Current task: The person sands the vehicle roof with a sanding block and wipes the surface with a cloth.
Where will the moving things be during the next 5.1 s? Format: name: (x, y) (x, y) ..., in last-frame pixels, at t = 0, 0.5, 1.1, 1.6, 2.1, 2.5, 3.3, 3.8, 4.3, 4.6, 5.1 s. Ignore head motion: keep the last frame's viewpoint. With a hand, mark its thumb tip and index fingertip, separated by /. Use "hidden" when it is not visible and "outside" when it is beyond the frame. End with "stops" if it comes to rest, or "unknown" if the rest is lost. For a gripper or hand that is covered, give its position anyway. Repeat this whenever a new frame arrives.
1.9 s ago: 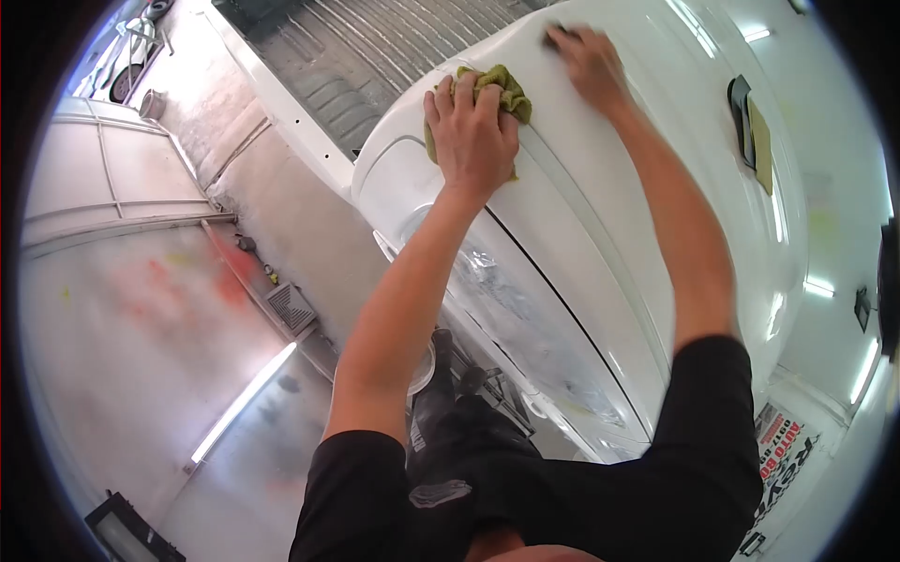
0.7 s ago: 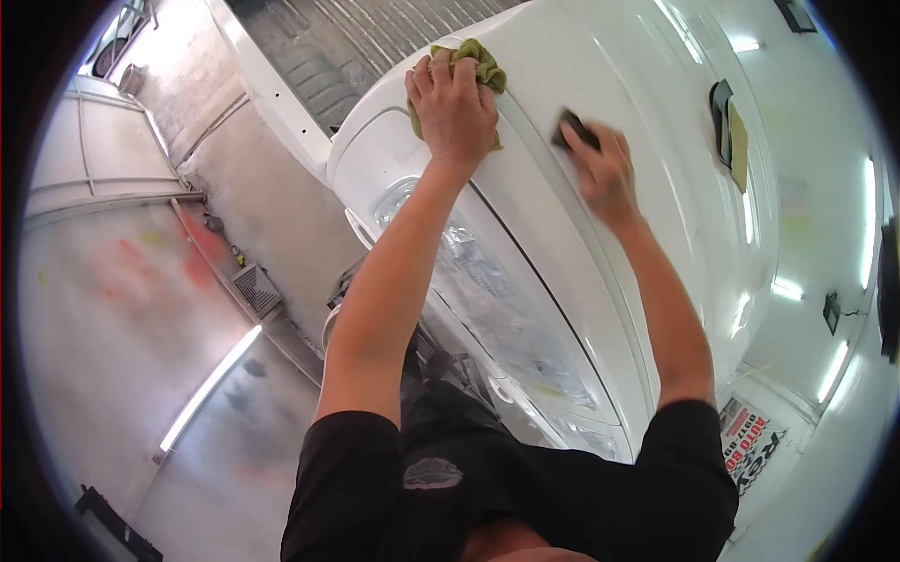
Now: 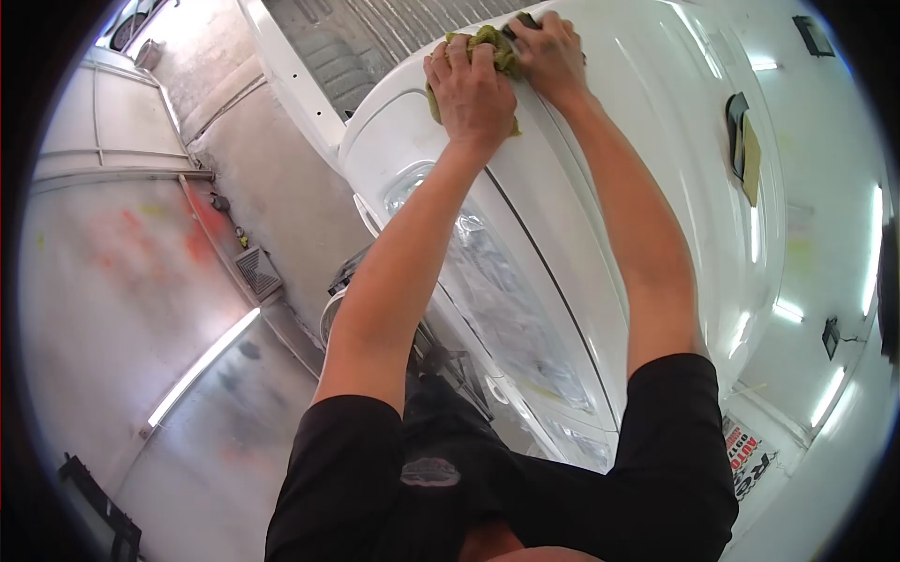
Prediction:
olive green cloth: (478, 67) (475, 67) (478, 67) (482, 71) (501, 72) (502, 70) (505, 71) (501, 71) (496, 68) stops
small black sanding block: (522, 28) (529, 33) (568, 97) (585, 126) (612, 106) (615, 110) (580, 16) (578, 42) (578, 65) (573, 10) outside
left hand: (498, 71)/(491, 52) (497, 71)/(492, 50) (497, 72)/(494, 54) (505, 75)/(501, 56) (525, 78)/(522, 58) (526, 79)/(522, 58) (525, 79)/(522, 58) (523, 77)/(519, 58) (516, 73)/(514, 54) stops
right hand: (527, 49)/(519, 35) (540, 60)/(523, 36) (560, 100)/(545, 75) (587, 130)/(570, 104) (615, 114)/(603, 88) (617, 108)/(607, 82) (592, 35)/(585, 20) (588, 58)/(576, 36) (586, 81)/(574, 55) (581, 28)/(570, 13) (571, 17)/(561, 3)

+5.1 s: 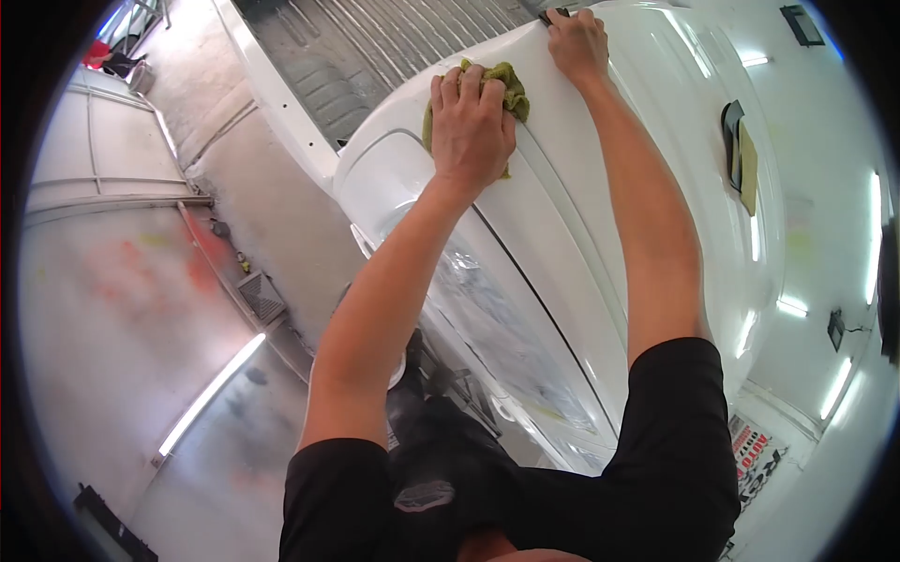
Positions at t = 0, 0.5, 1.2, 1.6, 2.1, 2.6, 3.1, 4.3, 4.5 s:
small black sanding block: (554, 17) (558, 18) (581, 136) (581, 65) (585, 59) (598, 77) (609, 101) (586, 40) (628, 139)
right hand: (558, 38)/(547, 23) (559, 36)/(552, 22) (586, 140)/(575, 110) (587, 82)/(578, 60) (592, 73)/(583, 49) (603, 86)/(594, 61) (611, 106)/(600, 82) (587, 51)/(577, 33) (626, 141)/(615, 118)

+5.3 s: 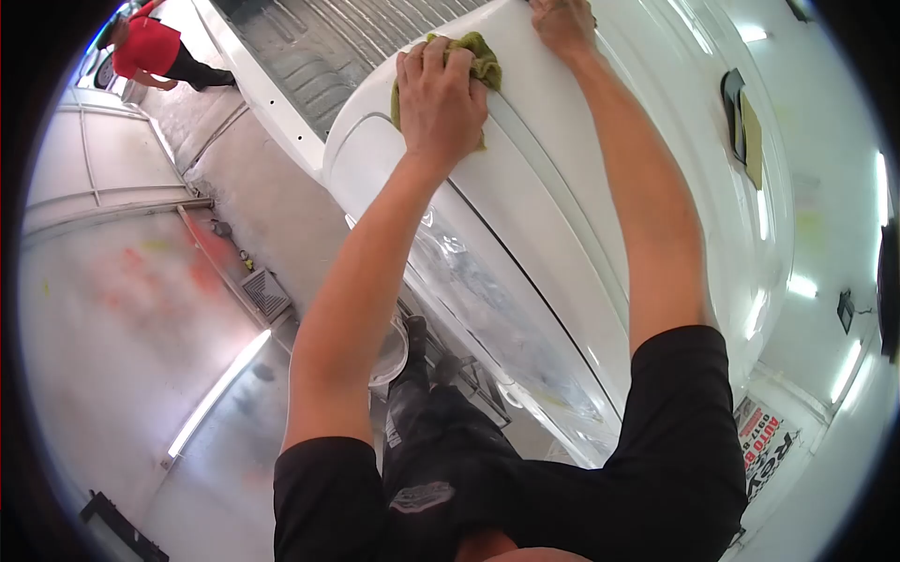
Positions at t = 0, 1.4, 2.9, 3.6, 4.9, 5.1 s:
olive green cloth: (451, 76) (437, 74) (559, 63) (549, 56) (552, 46) (552, 44)
small black sanding block: (543, 4) (542, 55) (640, 113) (724, 237) (681, 144) (671, 127)
left hand: (470, 76)/(467, 55) (451, 66)/(444, 44) (585, 69)/(578, 41) (578, 62)/(569, 34) (581, 44)/(574, 20) (580, 43)/(574, 17)
right hand: (544, 9)/outside (562, 78)/(551, 63) (654, 141)/(645, 126) (711, 232)/(714, 214) (609, 26)/(601, 17) (663, 125)/(655, 107)

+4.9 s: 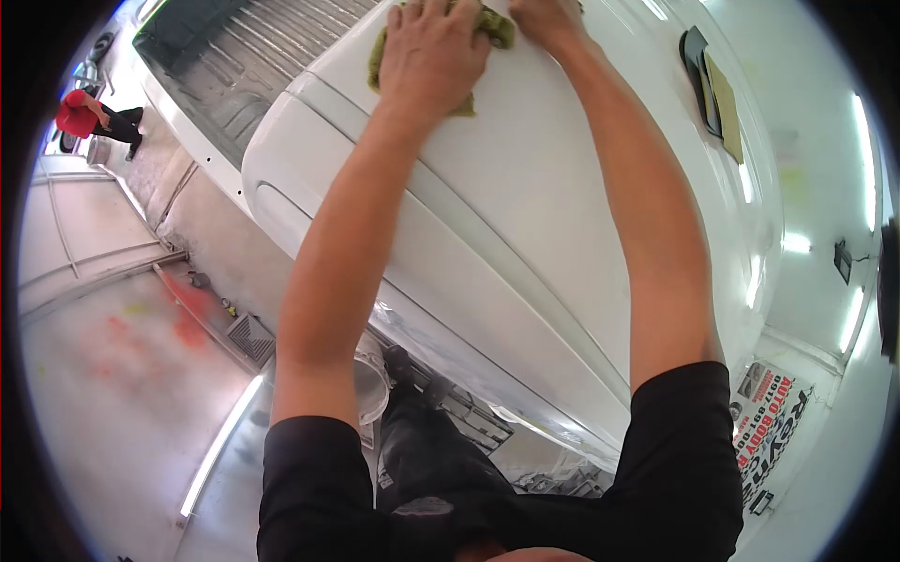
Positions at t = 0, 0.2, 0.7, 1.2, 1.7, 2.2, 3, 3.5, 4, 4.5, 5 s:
olive green cloth: (447, 42) (446, 40) (441, 40) (440, 39) (443, 39) (440, 37) (445, 29) (431, 28) (439, 35) (440, 34) (476, 134)
small black sanding block: (639, 129) (623, 110) (615, 102) (630, 127) (668, 182) (657, 191) (517, 29) (494, 10) (551, 56) (618, 129) (624, 110)
left hand: (482, 31)/(469, 2) (481, 29)/outside (478, 30)/outside (475, 31)/(467, 3) (471, 26)/(459, 2) (471, 26)/(459, 1) (471, 27)/(459, 0) (448, 22)/outside (461, 22)/outside (470, 24)/outside (464, 158)/(484, 115)
right hand: (523, 0)/outside (612, 109)/(597, 88) (609, 108)/(595, 87) (626, 135)/(617, 112) (662, 185)/(656, 162) (658, 198)/(649, 173) (544, 51)/(530, 41) (507, 17)/(497, 14) (574, 92)/(558, 73) (640, 168)/(627, 147) (639, 140)/(626, 118)

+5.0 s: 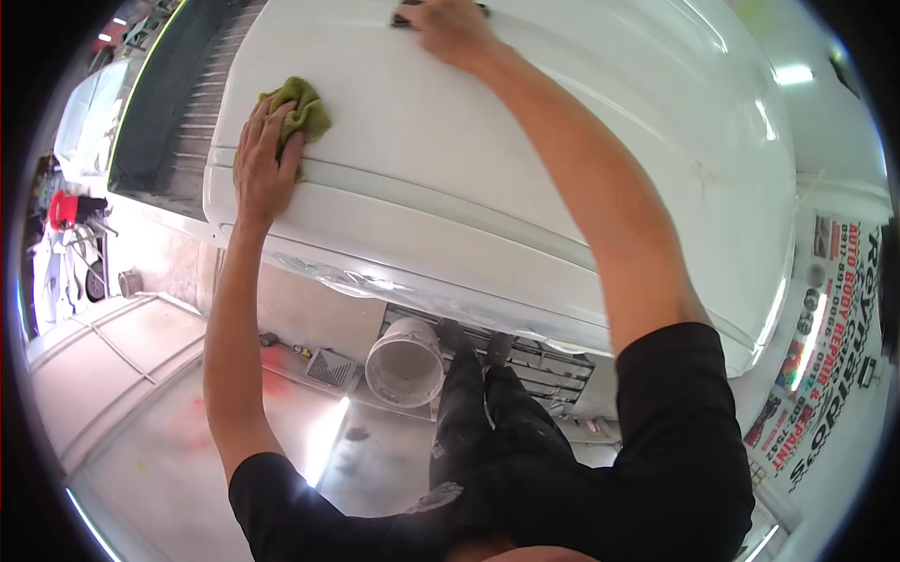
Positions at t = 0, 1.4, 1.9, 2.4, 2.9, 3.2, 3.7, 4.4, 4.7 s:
olive green cloth: (294, 117) (291, 116) (287, 116) (285, 118) (285, 119) (285, 115) (280, 119) (276, 119) (269, 122)
small black sanding block: (411, 14) (556, 60) (603, 78) (597, 67) (577, 71) (647, 108) (693, 146) (468, 25) (487, 29)
left hand: (297, 135)/(291, 103) (286, 131)/(284, 103) (286, 131)/(281, 103) (285, 130)/(279, 103) (283, 130)/(276, 104) (280, 130)/(274, 105) stops
right hand: (443, 24)/(421, 18) (573, 73)/(553, 55) (607, 91)/(594, 74) (605, 83)/(587, 68) (591, 87)/(570, 71) (639, 115)/(626, 99) (687, 150)/(678, 133) (489, 36)/(460, 25) (476, 30)/(449, 21)

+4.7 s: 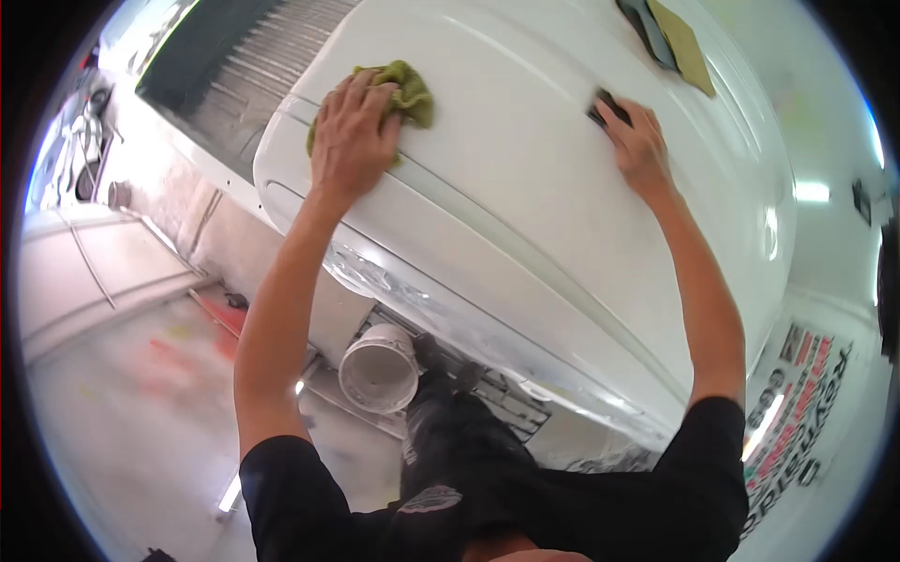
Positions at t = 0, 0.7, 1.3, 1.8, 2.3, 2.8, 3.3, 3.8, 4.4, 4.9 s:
small black sanding block: (609, 110) (455, 7) (453, 4) (486, 22) (510, 36) (422, 5) outside (438, 2) (533, 56) (585, 88)
right hand: (598, 105)/(580, 86) (474, 21)/(462, 7) (471, 22)/(457, 14) (478, 26)/(463, 12) (507, 41)/(492, 24) (428, 7)/outside outside (468, 15)/(451, 5) (530, 60)/(512, 42) (588, 93)/(567, 71)

